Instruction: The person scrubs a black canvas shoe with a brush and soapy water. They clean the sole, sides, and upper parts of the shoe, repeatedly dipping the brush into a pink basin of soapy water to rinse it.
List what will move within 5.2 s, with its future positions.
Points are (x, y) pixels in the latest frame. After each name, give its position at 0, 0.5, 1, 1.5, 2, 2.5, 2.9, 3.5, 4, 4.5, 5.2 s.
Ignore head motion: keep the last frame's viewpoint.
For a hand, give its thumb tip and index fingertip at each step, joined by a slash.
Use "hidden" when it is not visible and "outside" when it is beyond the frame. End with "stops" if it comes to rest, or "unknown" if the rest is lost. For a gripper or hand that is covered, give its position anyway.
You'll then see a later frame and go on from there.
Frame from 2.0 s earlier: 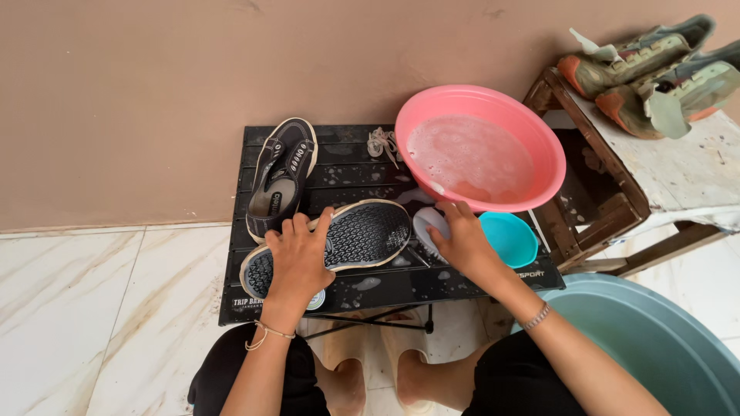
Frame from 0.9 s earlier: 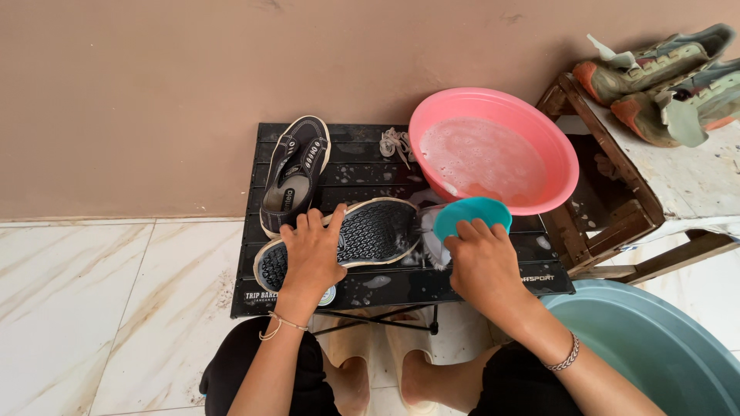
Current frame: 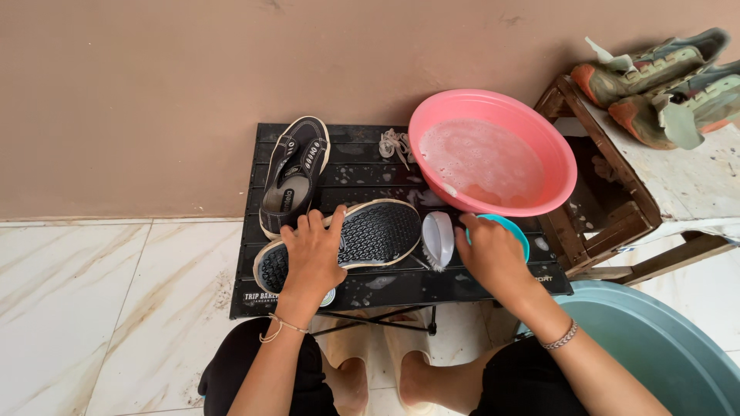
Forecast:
pale lavender scrub brush: (437, 239) (419, 223) (378, 233) (408, 209) (388, 200) (376, 219) (389, 212) (422, 234) (404, 242) (385, 243) (391, 235)
left hand: (337, 272)/(340, 208) (341, 270)/(344, 208) (348, 267)/(344, 210) (350, 265)/(344, 212) (356, 262)/(351, 209) (356, 266)/(346, 213) (357, 265)/(346, 212) (360, 266)/(345, 211) (361, 267)/(344, 212) (360, 267)/(339, 216) (331, 300)/(337, 218)
right hand: (460, 233)/(464, 227) (415, 223)/(426, 197) (373, 243)/(372, 227) (399, 219)/(412, 202) (374, 207)/(392, 197) (355, 230)/(366, 223) (372, 223)/(383, 212) (404, 238)/(418, 242) (390, 255)/(407, 255) (373, 260)/(384, 245) (380, 245)/(395, 234)

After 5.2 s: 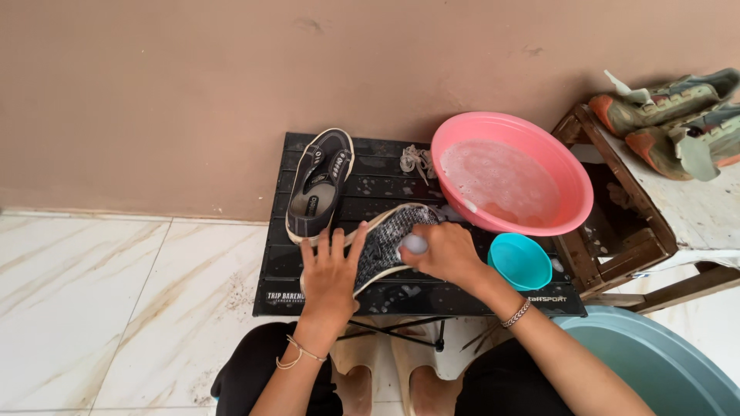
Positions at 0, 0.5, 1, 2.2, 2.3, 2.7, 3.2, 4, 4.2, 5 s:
black canvas shoe: (371, 250) (377, 235) (392, 227) (390, 230) (386, 228) (379, 225) (385, 229) (409, 249) (407, 252) (401, 253)
pale lavender scrub brush: (414, 245) (396, 249) (387, 256) (418, 211) (411, 221) (468, 215) (508, 219) (451, 209) (416, 242) (418, 214)
left hand: (351, 305)/(363, 226) (355, 275)/(349, 222) (365, 266)/(361, 222) (381, 265)/(366, 212) (382, 263)/(361, 213) (375, 237)/(326, 226) (347, 214)/(343, 235) (385, 263)/(378, 272) (373, 259)/(376, 273) (368, 255)/(376, 277)
right hand: (402, 254)/(417, 245) (381, 265)/(393, 257) (370, 270)/(384, 266) (406, 208)/(420, 211) (394, 225)/(407, 226) (449, 212)/(464, 209) (492, 215)/(510, 215) (430, 221)/(441, 208) (400, 253)/(410, 243) (402, 218)/(423, 212)

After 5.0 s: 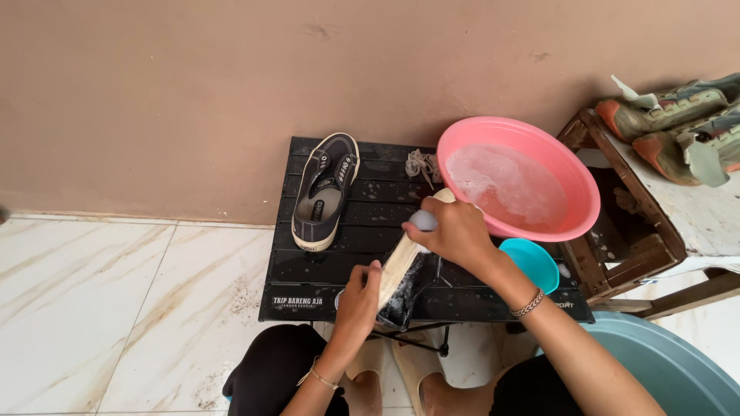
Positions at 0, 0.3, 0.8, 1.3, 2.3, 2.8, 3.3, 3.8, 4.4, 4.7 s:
black canvas shoe: (407, 261) (407, 264) (406, 260) (411, 262) (409, 265) (407, 265) (395, 234) (400, 230) (386, 221) (383, 219)
pale lavender scrub brush: (424, 222) (412, 237) (419, 217) (405, 262) (419, 224) (403, 258) (410, 264) (406, 279) (399, 288) (421, 265)
left hand: (374, 263)/(381, 284) (368, 261)/(377, 283) (375, 261)/(371, 273) (378, 266)/(367, 272) (361, 254)/(367, 269) (391, 270)/(372, 273) (379, 252)/(367, 262) (394, 242)/(399, 264) (370, 228)/(396, 245) (366, 217)/(398, 241)
right hand: (409, 226)/(430, 220) (394, 251)/(409, 245) (400, 229)/(422, 217) (388, 274)/(396, 264) (405, 234)/(423, 217) (389, 274)/(391, 263) (394, 286)/(396, 263) (399, 295)/(397, 282) (389, 318)/(389, 309) (403, 295)/(406, 283)

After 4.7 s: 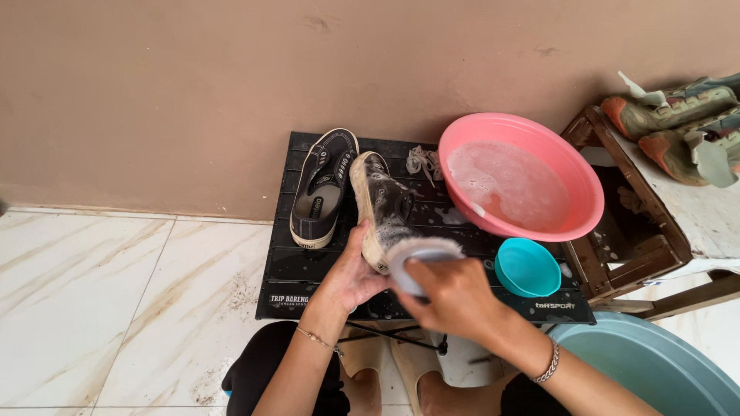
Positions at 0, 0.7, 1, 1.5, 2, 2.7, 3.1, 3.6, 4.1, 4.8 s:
black canvas shoe: (383, 214) (381, 216) (394, 221) (404, 237) (397, 235) (403, 247) stops
pale lavender scrub brush: (421, 261) (431, 258) (415, 267) (425, 247) (450, 235) (455, 238) (455, 238) (450, 237) (421, 264) (410, 240)
left hand: (365, 212)/(397, 237) (363, 214)/(398, 242) (391, 231)/(396, 252) (391, 258)/(368, 263) (374, 243)/(366, 258) (380, 257)/(349, 253) (380, 256)/(351, 251) (391, 265)/(347, 246) (394, 291)/(346, 241) (390, 288)/(343, 245)
right hand: (402, 291)/(405, 280) (411, 287)/(417, 264) (403, 289)/(410, 267) (412, 256)/(424, 246) (441, 238)/(456, 228) (436, 283)/(450, 274) (468, 261)/(473, 261) (465, 232)/(464, 223) (419, 265)/(423, 242) (397, 252)/(414, 233)

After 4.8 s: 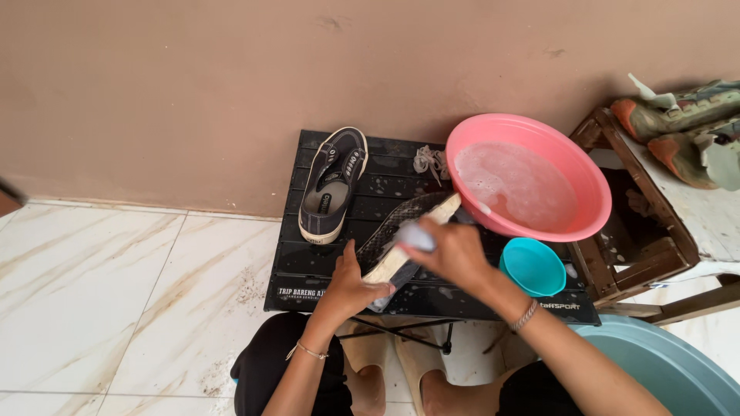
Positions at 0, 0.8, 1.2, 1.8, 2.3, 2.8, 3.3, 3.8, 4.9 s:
black canvas shoe: (404, 244) (403, 246) (409, 235) (405, 230) (405, 229) (405, 231) (402, 232) (392, 233) (395, 233)
pale lavender scrub brush: (415, 238) (429, 216) (431, 220) (439, 211) (409, 249) (408, 252) (431, 230) (448, 212) (433, 209)
left hand: (394, 285)/(349, 241) (395, 285)/(354, 243) (398, 297)/(386, 230) (387, 275)/(374, 238) (382, 273)/(369, 239) (381, 281)/(372, 242) (384, 273)/(369, 236) (376, 263)/(363, 232) (377, 244)/(376, 226)
right hand: (402, 249)/(419, 231) (415, 225)/(435, 210) (419, 224)/(439, 213) (427, 216)/(446, 210) (384, 262)/(400, 246) (393, 266)/(398, 248) (419, 242)/(429, 227) (430, 227)/(443, 212) (410, 250)/(421, 212)

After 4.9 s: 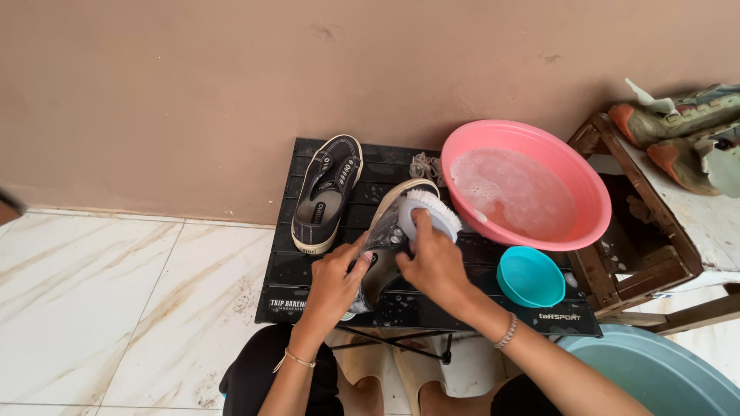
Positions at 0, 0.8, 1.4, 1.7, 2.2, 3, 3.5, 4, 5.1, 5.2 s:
black canvas shoe: (387, 240) (381, 256) (386, 259) (392, 258) (398, 251) (410, 248) (411, 249) (405, 255) stops
pale lavender scrub brush: (428, 216) (481, 192) (511, 185) (517, 200) (390, 260) (377, 291) (381, 275) (369, 296) (376, 289) (383, 284)
left hand: (368, 253)/(369, 234) (349, 253)/(358, 243) (353, 243)/(357, 243) (363, 248)/(367, 242) (365, 245)/(375, 237) (377, 247)/(383, 243) (373, 250)/(385, 243) (377, 257)/(385, 250) (374, 258)/(385, 244) (375, 259)/(388, 245)
right hand: (403, 258)/(414, 219) (454, 216)/(463, 195) (502, 191)/(517, 180) (509, 204)/(525, 196) (388, 289)/(383, 281) (363, 295)/(351, 293) (380, 281)/(372, 283) (351, 306)/(350, 303) (380, 296)/(369, 286) (392, 295)/(382, 283)

